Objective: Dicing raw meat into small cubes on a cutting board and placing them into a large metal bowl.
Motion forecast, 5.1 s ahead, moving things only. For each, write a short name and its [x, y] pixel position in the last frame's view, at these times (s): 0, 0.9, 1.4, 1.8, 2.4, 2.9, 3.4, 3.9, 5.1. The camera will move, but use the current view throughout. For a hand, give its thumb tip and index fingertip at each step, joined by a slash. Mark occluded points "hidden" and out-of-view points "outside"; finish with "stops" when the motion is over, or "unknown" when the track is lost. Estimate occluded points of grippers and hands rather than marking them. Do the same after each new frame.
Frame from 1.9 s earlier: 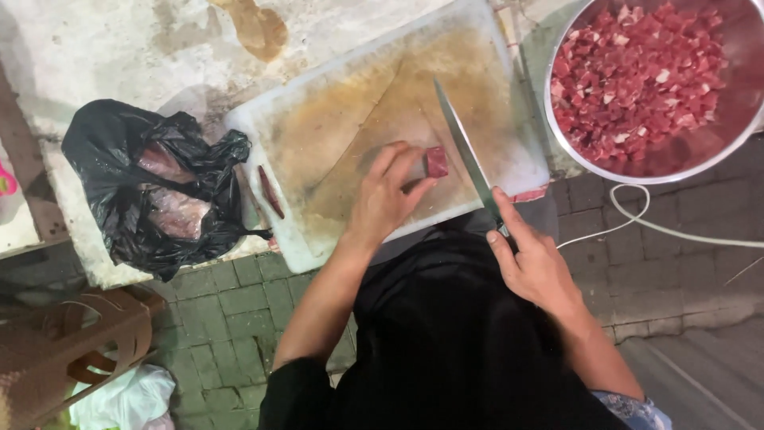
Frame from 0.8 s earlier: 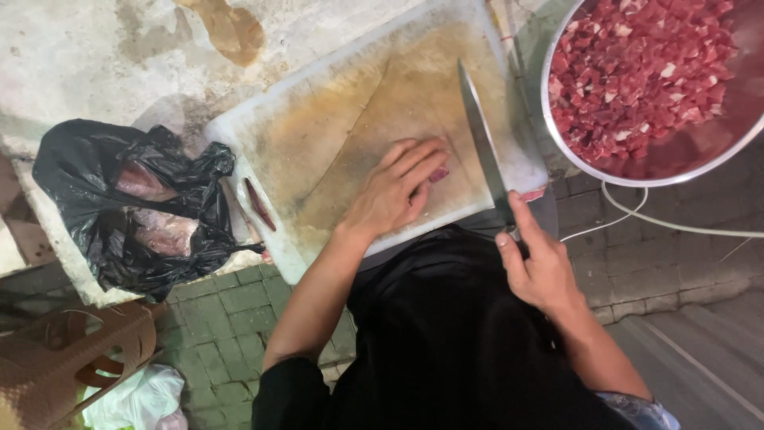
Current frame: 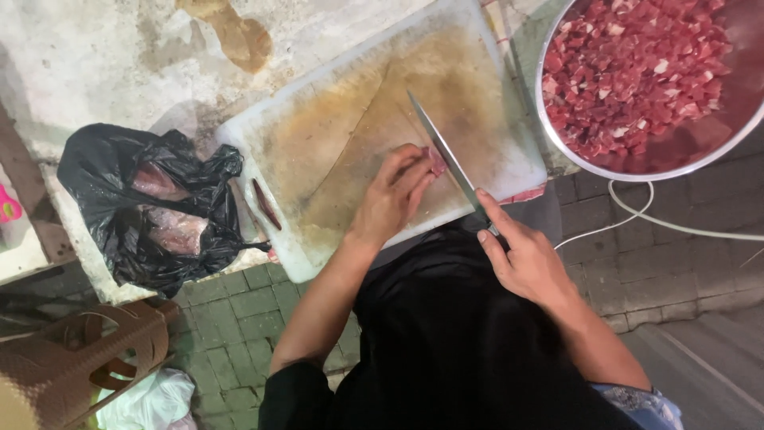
large kitchen knife: [452, 165] [458, 191] [443, 176] [428, 154] [438, 164] [426, 153] [401, 119] [453, 190] [453, 139]
square chunk of raw meat: [434, 162] [431, 158] [432, 153] [431, 155] [429, 156] [424, 156] [429, 161] [435, 166] [424, 183]
left hand: [433, 176]/[434, 162] [440, 171]/[437, 154] [441, 164]/[437, 145] [423, 164]/[431, 151] [427, 173]/[431, 157] [416, 172]/[428, 159] [413, 162]/[421, 161] [417, 173]/[432, 169] [433, 190]/[419, 175]
right hand: [482, 236]/[476, 192] [501, 266]/[488, 211] [494, 261]/[471, 202] [467, 227]/[445, 171] [469, 234]/[452, 182] [475, 230]/[451, 175] [446, 198]/[427, 149] [498, 273]/[476, 219] [479, 216]/[479, 158]

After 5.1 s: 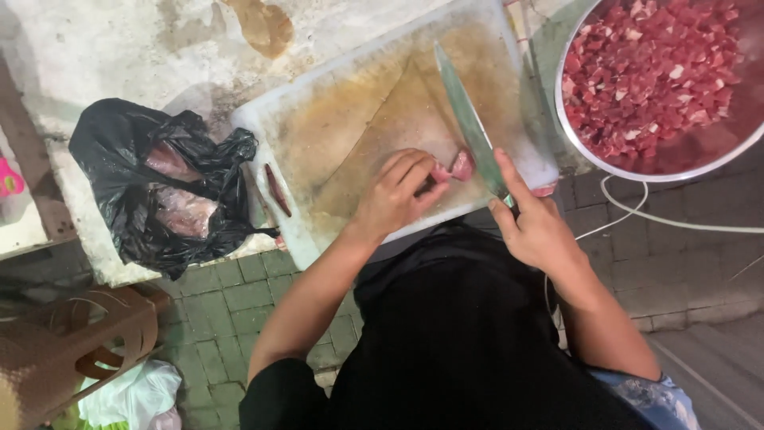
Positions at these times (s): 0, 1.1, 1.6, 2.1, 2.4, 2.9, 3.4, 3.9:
large kitchen knife: [474, 131] [511, 139] [464, 160] [468, 175] [448, 150] [454, 158] [457, 160] [447, 142]
square chunk of raw meat: [439, 174] [324, 143] stops
left hand: [450, 181]/[437, 165] [461, 166]/[469, 138] [460, 182]/[452, 166] [458, 172]/[455, 162] [456, 172]/[454, 162] [454, 175]/[453, 163] [455, 183]/[453, 169] [451, 179]/[449, 172]
right hand: [495, 209]/[497, 152] [522, 223]/[536, 161] [495, 235]/[485, 190] [505, 245]/[490, 200] [493, 223]/[472, 172] [493, 227]/[478, 183] [486, 227]/[471, 175] [480, 212]/[468, 160]

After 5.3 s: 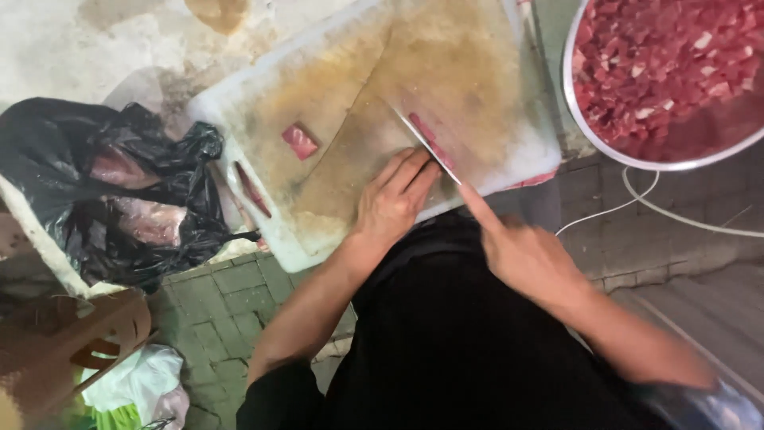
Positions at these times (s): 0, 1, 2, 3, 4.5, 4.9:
large kitchen knife: [439, 161] [503, 148] [459, 173] [435, 150] [437, 160] [420, 137]
left hand: [438, 173]/[440, 164] [357, 153]/[365, 139] [450, 169]/[451, 160] [441, 177]/[442, 171] [435, 178]/[440, 174] [429, 172]/[436, 168]
right hand: [491, 236]/[467, 183] [519, 230]/[528, 168] [499, 256]/[485, 206] [478, 232]/[461, 176] [482, 246]/[462, 186] [464, 222]/[444, 162]

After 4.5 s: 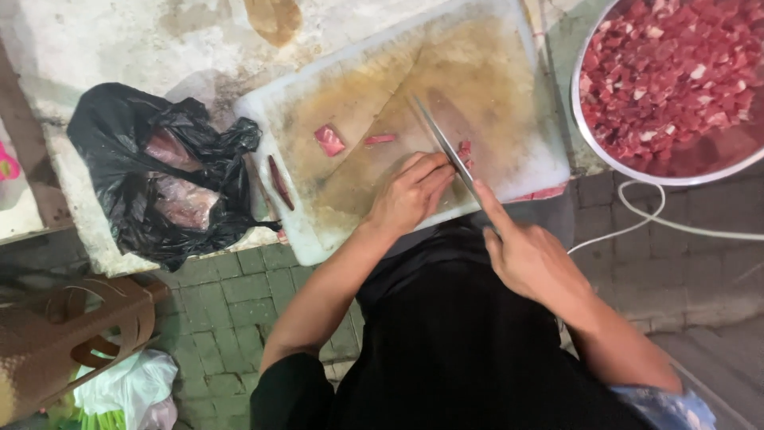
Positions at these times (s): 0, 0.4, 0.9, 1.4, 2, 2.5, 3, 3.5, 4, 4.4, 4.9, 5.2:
large kitchen knife: [455, 158] [441, 137] [445, 127] [449, 156] [436, 139] [464, 143] [568, 232] [488, 174] [612, 164] [684, 201] [510, 161] [504, 165]
small piece of raw meat: [464, 155] [462, 150] [466, 140] [463, 148] [462, 147] [455, 177] [464, 157] [462, 154] [625, 78] hidden hidden hidden
thin strip of raw meat: [381, 140] [381, 140] [381, 140] [381, 140] [381, 140] [381, 140] [381, 140] [381, 140] [381, 140] [381, 140] [383, 140] [441, 156]
left hand: [452, 174]/[457, 173] [446, 170]/[453, 168] [448, 176]/[447, 174] [446, 174]/[447, 174] [449, 175]/[448, 172] [451, 178]/[453, 165] [460, 186]/[470, 151] [470, 166]/[473, 133] [624, 102]/[630, 55] [630, 81]/[599, 91] [379, 158]/[381, 138] [443, 167]/[449, 160]
right hand: [492, 240]/[476, 184] [476, 218]/[461, 161] [471, 201]/[461, 139] [480, 231]/[470, 174] [471, 216]/[460, 163] [504, 217]/[526, 195] [617, 306]/[639, 267] [511, 229]/[505, 200] [593, 247]/[613, 217] [636, 286]/[666, 265] [524, 249]/[540, 216] [521, 248]/[532, 205]

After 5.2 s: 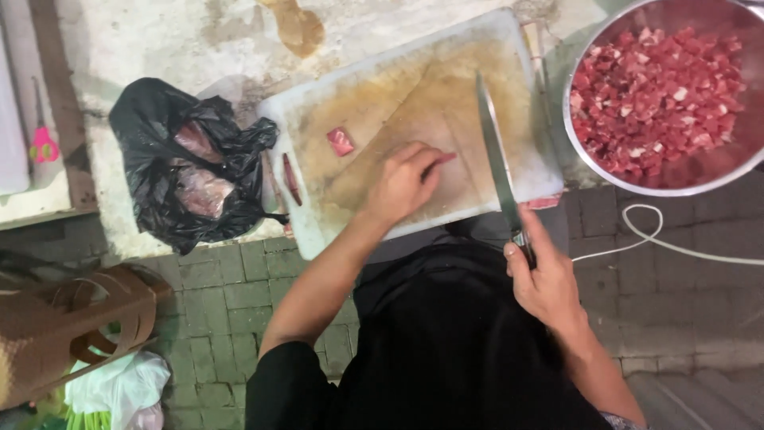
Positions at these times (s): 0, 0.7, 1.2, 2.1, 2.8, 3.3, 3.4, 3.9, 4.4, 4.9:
large kitchen knife: [499, 167] [492, 193] [468, 138] [467, 158] [529, 141] [677, 184] [716, 187] [592, 161] [493, 156] [477, 171]
square chunk of raw meat: [340, 142] [340, 142] [340, 142] [340, 142] [340, 142] [340, 142] [340, 142] [341, 143] [448, 164] [461, 160]
thin strip of raw meat: [442, 159] [464, 155] [462, 155] [472, 148] [480, 152] hidden hidden hidden hidden hidden
left hand: [443, 168]/[449, 162] [456, 159]/[462, 161] [459, 164]/[461, 157] [458, 158]/[460, 159] [476, 165]/[481, 148] [639, 135]/[652, 121] [653, 133]/[661, 120] [352, 155]/[338, 121] [465, 173]/[452, 152] [466, 172]/[465, 163]
right hand: [513, 247]/[524, 206] [519, 267]/[511, 230] [492, 202]/[486, 160] [499, 227]/[488, 187] [544, 221]/[555, 178] [611, 266]/[678, 245] [629, 269]/[703, 248] [561, 241]/[608, 208] [510, 232]/[521, 195] [500, 236]/[497, 196]

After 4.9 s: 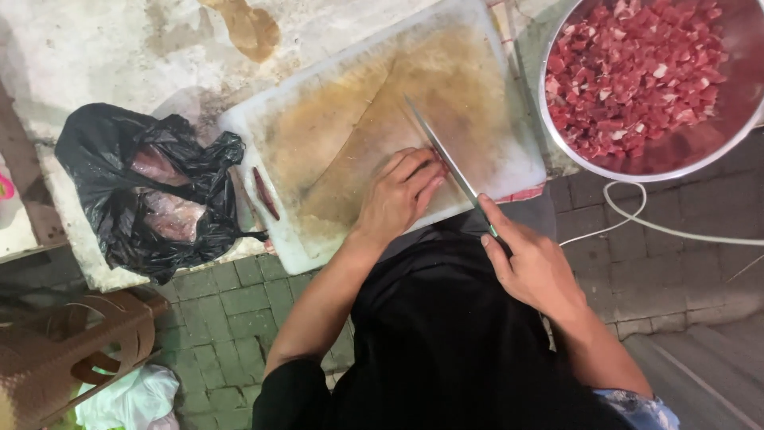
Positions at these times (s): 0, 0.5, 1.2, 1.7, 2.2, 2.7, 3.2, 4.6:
large kitchen knife: [456, 174] [467, 189] [469, 195] [436, 142] [422, 116] [431, 145] stops
square chunk of raw meat: [438, 166] [438, 152] [439, 137] [439, 152] [440, 167] [434, 164] [438, 149] [437, 154]
left hand: [444, 178]/[443, 168] [440, 170]/[443, 162] [440, 156]/[442, 149] [439, 174]/[440, 161] [439, 182]/[442, 168] [436, 180]/[438, 167] [435, 169]/[439, 159] [432, 173]/[438, 161]
right hand: [486, 240]/[479, 199] [506, 262]/[492, 223] [506, 268]/[498, 220] [471, 213]/[458, 173] [458, 189]/[448, 146] [469, 216]/[458, 171] stops

